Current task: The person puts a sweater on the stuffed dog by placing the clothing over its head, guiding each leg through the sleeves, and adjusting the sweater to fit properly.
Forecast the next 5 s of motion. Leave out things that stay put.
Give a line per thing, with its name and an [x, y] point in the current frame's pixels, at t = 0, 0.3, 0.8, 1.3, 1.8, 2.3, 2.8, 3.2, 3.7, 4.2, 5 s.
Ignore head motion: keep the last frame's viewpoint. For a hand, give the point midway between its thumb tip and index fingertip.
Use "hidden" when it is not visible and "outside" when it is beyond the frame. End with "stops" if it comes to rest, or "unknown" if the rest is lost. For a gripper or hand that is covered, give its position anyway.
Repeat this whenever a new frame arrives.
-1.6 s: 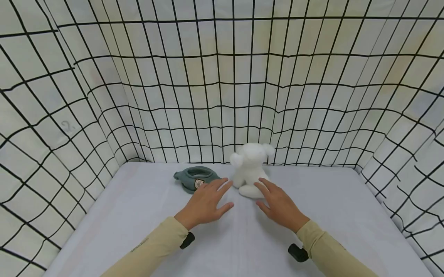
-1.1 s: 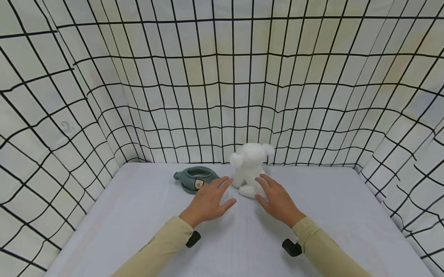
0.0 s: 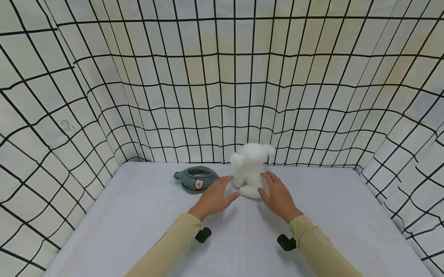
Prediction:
white stuffed dog: [251, 169] [251, 169] [251, 169] [251, 169] [250, 169] [251, 171] [251, 175] [247, 177] [248, 175] [247, 171] [244, 163]
left hand: [228, 184] [229, 184] [231, 184] [231, 184] [231, 184] [227, 178] [223, 176] [224, 176] [223, 173] stops
right hand: [251, 181] [250, 180] [251, 178] [248, 177] [248, 176] [251, 176] [250, 178] [246, 180] [244, 178] [243, 175] [249, 174]

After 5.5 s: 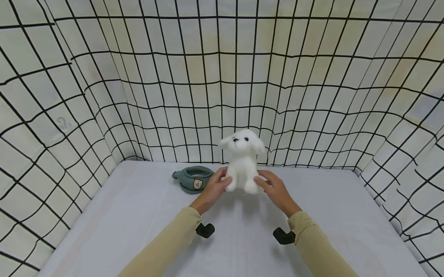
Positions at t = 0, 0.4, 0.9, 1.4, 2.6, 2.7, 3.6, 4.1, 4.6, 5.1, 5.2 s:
white stuffed dog: [243, 161] [245, 163] [248, 168] [248, 170] stops
small green sweater with badge: [194, 179] [194, 179] [194, 179] [194, 179] [194, 179] [194, 179] [198, 178] [199, 179] [200, 186] [207, 194] [208, 196]
left hand: [225, 172] [228, 173] [231, 176] [231, 176] [221, 182] [219, 181] [200, 183] [198, 184] [201, 192] [209, 200] [211, 201]
right hand: [246, 174] [245, 176] [249, 177] [251, 180] [254, 187] [254, 189] [242, 197] [235, 198] [225, 198] stops

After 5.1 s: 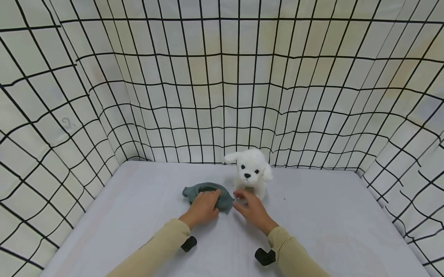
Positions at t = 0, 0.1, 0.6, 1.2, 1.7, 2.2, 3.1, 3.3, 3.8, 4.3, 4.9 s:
small green sweater with badge: [209, 195] [210, 196] [218, 201] [219, 207] [219, 207] [221, 208] [229, 209] [233, 208] [238, 204] [243, 195] [245, 182]
left hand: [211, 200] [213, 202] [221, 207] [204, 192] [203, 195] [205, 194] [215, 197] [218, 197] [221, 192] [227, 185] [231, 173]
right hand: [225, 198] [225, 198] [225, 197] [220, 194] [218, 195] [220, 195] [230, 197] [234, 196] [239, 197] [242, 192] [246, 182]

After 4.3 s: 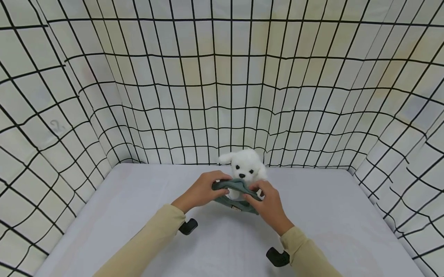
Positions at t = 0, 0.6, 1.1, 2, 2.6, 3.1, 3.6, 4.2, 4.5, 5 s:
white stuffed dog: [246, 173] [246, 173] [246, 173] [245, 182] [245, 183] [246, 185] [243, 179] stops
small green sweater with badge: [238, 195] [240, 183] [244, 179] [245, 181] [247, 181] [247, 183] [244, 179] [244, 181] [244, 186] [244, 187]
left hand: [222, 186] [226, 174] [228, 166] [229, 169] [231, 168] [231, 171] [227, 163] [227, 168] [226, 173] [223, 172]
right hand: [237, 192] [240, 182] [245, 173] [246, 170] [247, 166] [246, 170] [246, 166] [246, 170] [248, 173] [253, 172]

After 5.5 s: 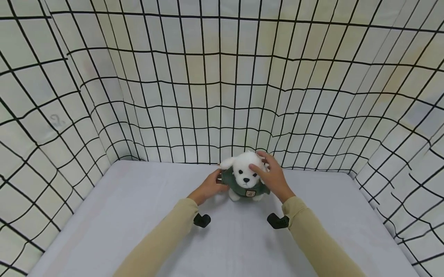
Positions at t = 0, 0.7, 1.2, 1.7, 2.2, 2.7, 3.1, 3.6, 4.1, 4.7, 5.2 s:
white stuffed dog: [246, 176] [245, 177] [245, 177] [246, 176] [245, 180] [243, 186] [240, 195] [238, 205] [237, 206] [236, 210] [235, 211]
small green sweater with badge: [244, 188] [243, 189] [241, 188] [238, 185] [237, 185] [236, 189] [234, 198] [234, 205] [234, 206] [232, 210] [231, 210]
left hand: [221, 178] [222, 185] [222, 186] [220, 182] [217, 178] [218, 178] [217, 183] [217, 188] [213, 187] [217, 186] [218, 189]
right hand: [244, 158] [235, 161] [238, 160] [243, 158] [250, 164] [253, 173] [249, 182] [244, 179] [238, 177] [230, 192] [227, 189]

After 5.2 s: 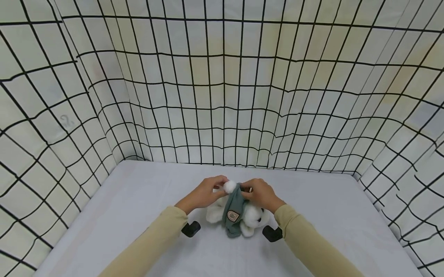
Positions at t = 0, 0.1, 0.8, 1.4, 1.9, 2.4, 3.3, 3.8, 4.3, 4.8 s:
white stuffed dog: [238, 211] [238, 211] [238, 211] [241, 210] [244, 207] [245, 205] [244, 209] [245, 207] [248, 198] [241, 206]
small green sweater with badge: [234, 209] [234, 209] [234, 209] [237, 210] [240, 208] [238, 206] [237, 211] [240, 208] [246, 196] [249, 200]
left hand: [222, 189] [223, 189] [223, 193] [225, 188] [215, 195] [213, 196] [210, 216] [216, 212] [222, 193] [224, 184]
right hand: [230, 189] [230, 188] [228, 189] [228, 188] [230, 182] [232, 180] [250, 213] [251, 207] [255, 188] [254, 184]

